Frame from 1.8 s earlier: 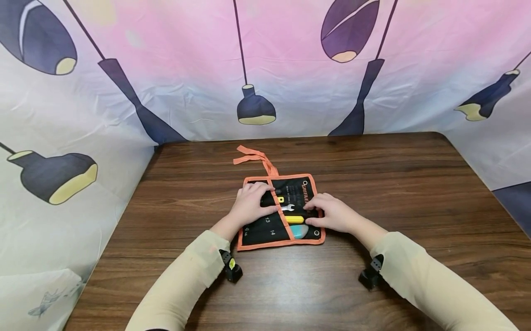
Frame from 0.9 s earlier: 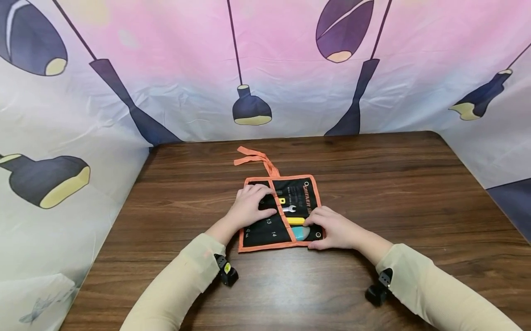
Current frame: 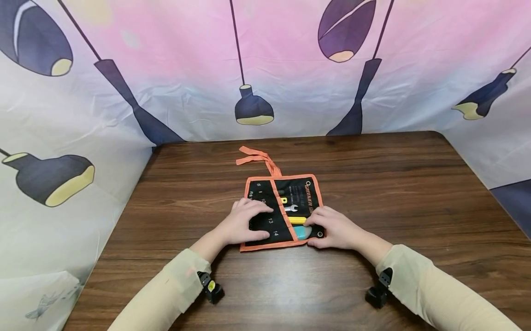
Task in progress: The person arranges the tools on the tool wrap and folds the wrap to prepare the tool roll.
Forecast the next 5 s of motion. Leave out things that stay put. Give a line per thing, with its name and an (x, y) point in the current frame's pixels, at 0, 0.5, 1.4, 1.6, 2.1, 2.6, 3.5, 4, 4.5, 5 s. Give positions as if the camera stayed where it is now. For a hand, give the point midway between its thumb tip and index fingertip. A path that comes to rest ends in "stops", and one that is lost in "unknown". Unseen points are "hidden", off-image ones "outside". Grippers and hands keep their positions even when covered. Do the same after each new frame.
black tool wrap with orange trim: (284, 212) (284, 212) (284, 209) (284, 209) (284, 207) (284, 205) stops
left hand: (265, 223) (259, 236) (256, 238) (256, 237) (256, 232) (256, 225) (255, 211) (255, 209) (255, 210) (257, 216)
right hand: (299, 236) (299, 234) (301, 232) (301, 232) (300, 234) (299, 229) (297, 214) (297, 211) stops

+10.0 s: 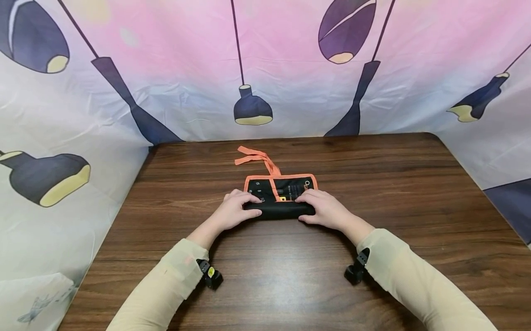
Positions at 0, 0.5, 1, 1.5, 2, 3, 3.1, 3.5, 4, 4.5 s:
right hand: (291, 211) (291, 209) (291, 208) (291, 207) (291, 207) (290, 204) (290, 204) (290, 204) (290, 201) (289, 198)

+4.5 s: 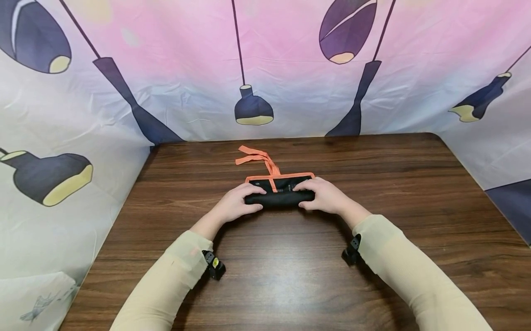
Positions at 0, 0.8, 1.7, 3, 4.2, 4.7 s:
left hand: (257, 201) (257, 196) stops

